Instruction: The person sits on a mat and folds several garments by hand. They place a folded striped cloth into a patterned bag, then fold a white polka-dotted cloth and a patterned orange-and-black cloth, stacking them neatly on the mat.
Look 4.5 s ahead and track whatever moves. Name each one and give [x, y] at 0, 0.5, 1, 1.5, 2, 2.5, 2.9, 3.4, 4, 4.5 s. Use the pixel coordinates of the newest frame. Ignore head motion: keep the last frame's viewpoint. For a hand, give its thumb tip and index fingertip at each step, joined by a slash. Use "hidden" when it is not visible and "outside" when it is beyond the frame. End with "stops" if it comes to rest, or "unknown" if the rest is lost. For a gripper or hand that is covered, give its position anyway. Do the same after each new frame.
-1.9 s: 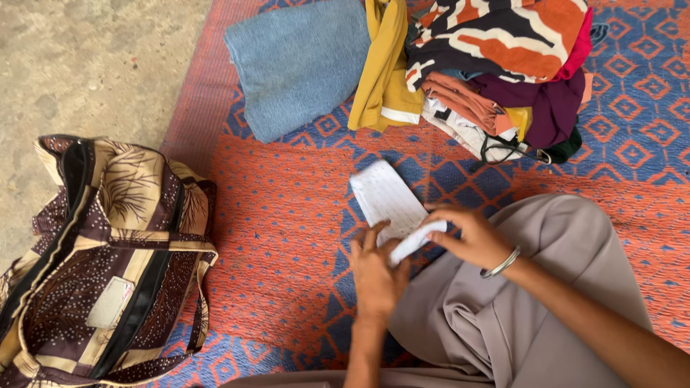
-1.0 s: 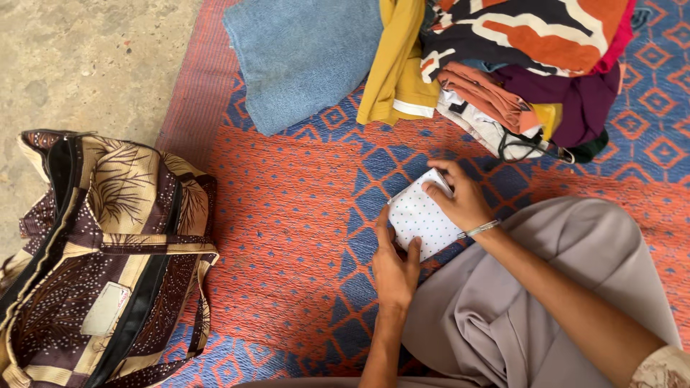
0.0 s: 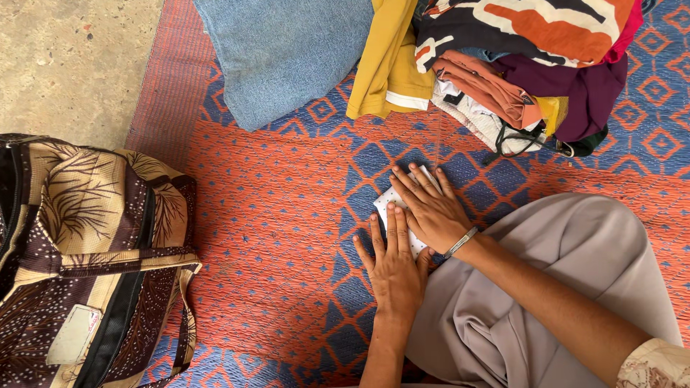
white polka-dotted cloth: [403, 209] [403, 210] [403, 210] [413, 211] [405, 220] [392, 257] [385, 256] [386, 245] [381, 255] [300, 251]
left hand: [432, 246]/[395, 209] [436, 249]/[396, 208] [435, 249]/[397, 207] [429, 263]/[397, 208] [350, 250]/[338, 230] [336, 244]/[335, 226] [356, 251]/[305, 241] [384, 267]/[349, 235] [383, 258]/[370, 266] [300, 274]/[288, 267]
right hand: [400, 209]/[395, 176] [400, 207]/[395, 176] [400, 206]/[394, 175] [424, 260]/[404, 209] [422, 250]/[400, 224] [398, 241]/[388, 236] [406, 226]/[405, 190] [386, 262]/[374, 219] [385, 258]/[376, 218] [381, 264]/[378, 214]

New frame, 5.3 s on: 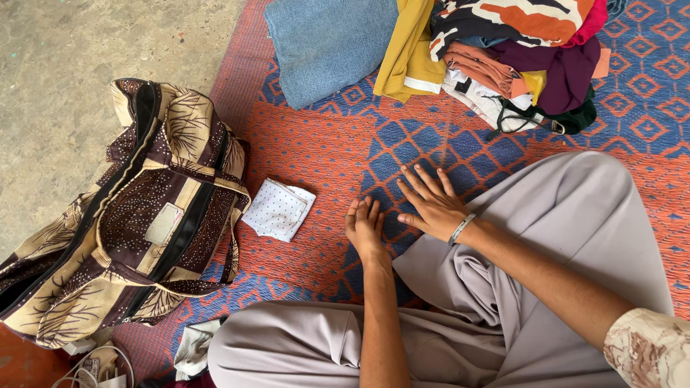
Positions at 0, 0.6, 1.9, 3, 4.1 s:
white polka-dotted cloth: [278, 210] [278, 210] [251, 265] [257, 266] [257, 266]
orange-and-black patterned garment: [512, 20] [512, 20] [512, 20] [537, 5] [509, 14]
left hand: [360, 204]/[358, 199] [364, 199]/[360, 194] [275, 243]/[277, 272] [404, 226]/[361, 204] [406, 227]/[363, 203]
right hand: [400, 219]/[401, 181] [400, 216]/[399, 184] [472, 144]/[469, 135] [582, 26]/[583, 14] [544, 72]/[537, 60]

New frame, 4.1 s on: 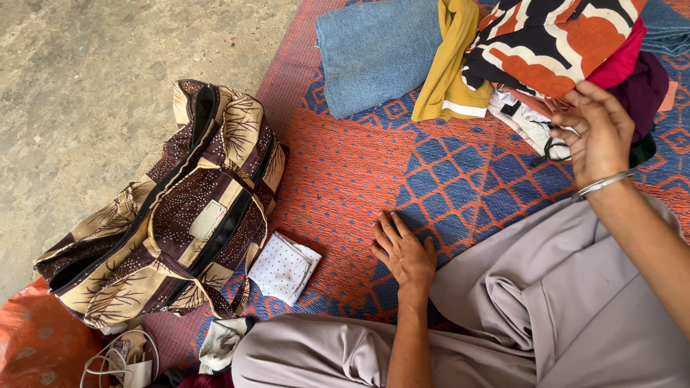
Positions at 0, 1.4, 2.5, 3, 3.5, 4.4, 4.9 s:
orange-and-black patterned garment: [555, 43] [383, 193] [413, 186] [408, 190] [416, 194] [433, 185] [448, 178]
left hand: [430, 242]/[389, 215] [339, 215]/[331, 211] [447, 216]/[429, 191] [393, 214]/[371, 216] [420, 218]/[421, 215] [367, 219]/[364, 222] [342, 211]/[350, 214]
right hand: [588, 99]/[581, 86] [452, 246]/[436, 233] [444, 226]/[442, 205] [439, 232]/[440, 210] [438, 241]/[436, 203] [490, 176]/[494, 174] [531, 152]/[531, 152]

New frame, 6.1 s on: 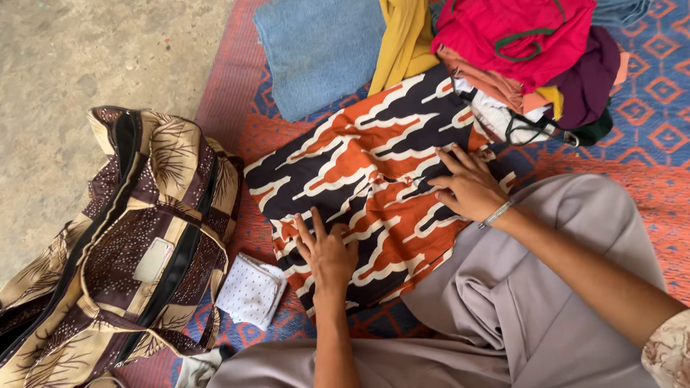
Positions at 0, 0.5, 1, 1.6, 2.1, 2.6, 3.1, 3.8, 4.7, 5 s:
orange-and-black patterned garment: [375, 189] [374, 188] [378, 191] [380, 197] [379, 215] [384, 213] [385, 214] [387, 218] [386, 241] [403, 233]
left hand: [355, 244]/[344, 226] [364, 236]/[345, 214] [373, 247]/[356, 222] [331, 220]/[309, 217] [339, 241]/[327, 232] [308, 223]/[298, 221] [345, 226]/[334, 210] [345, 224]/[333, 224] [282, 242]/[281, 220] [235, 220]/[239, 208]
right hand: [440, 194]/[433, 183] [436, 187]/[434, 164] [439, 174]/[442, 148] [459, 167]/[455, 164] [424, 206]/[430, 193] [424, 238]/[433, 232] [431, 229]/[428, 184] [435, 201]/[433, 191] [500, 206]/[493, 193] [518, 168]/[511, 156]

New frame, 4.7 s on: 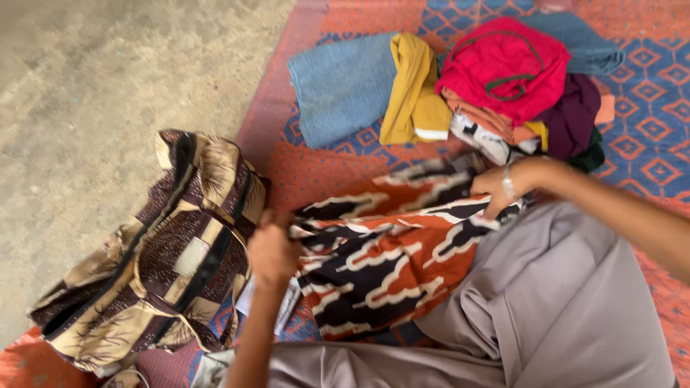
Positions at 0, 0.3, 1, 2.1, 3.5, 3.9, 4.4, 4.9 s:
orange-and-black patterned garment: [388, 246] [402, 238] [347, 83] [374, 193] [360, 168] [353, 171] [351, 173] [357, 181]
left hand: [296, 242]/[296, 224] [257, 222]/[261, 212] [244, 151]/[243, 143] [324, 297]/[321, 287] [382, 239]/[379, 248] [382, 235]/[380, 242] [384, 237]/[385, 227] [373, 241]/[377, 225]
right hand: [492, 218]/[486, 206] [504, 182]/[499, 173] [482, 113]/[484, 116] [499, 216]/[478, 204] [415, 233]/[409, 226] [404, 253]/[391, 230] [401, 242]/[389, 212] [378, 198]/[386, 174]

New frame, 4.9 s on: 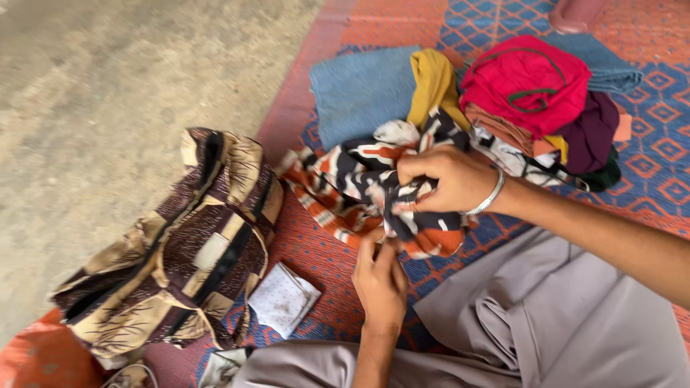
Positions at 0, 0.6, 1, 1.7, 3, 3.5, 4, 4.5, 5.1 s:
orange-and-black patterned garment: [379, 189] [417, 186] [416, 152] [440, 204] [482, 196] [479, 198] [483, 159] [482, 189] [457, 209]
left hand: [391, 250]/[398, 235] [407, 155]/[398, 131] [321, 251]/[320, 246] [410, 195]/[394, 174] [415, 243]/[404, 236] [352, 250]/[350, 243] [301, 236]/[299, 238] [279, 244]/[264, 220] [296, 229]/[288, 232]
right hand: [401, 207]/[411, 184] [367, 131]/[397, 102] outside [439, 138]/[461, 99] [633, 57]/[654, 44] [659, 10]/[668, 15] [616, 1]/[635, 7] [563, 71]/[550, 52] [509, 129]/[490, 115]

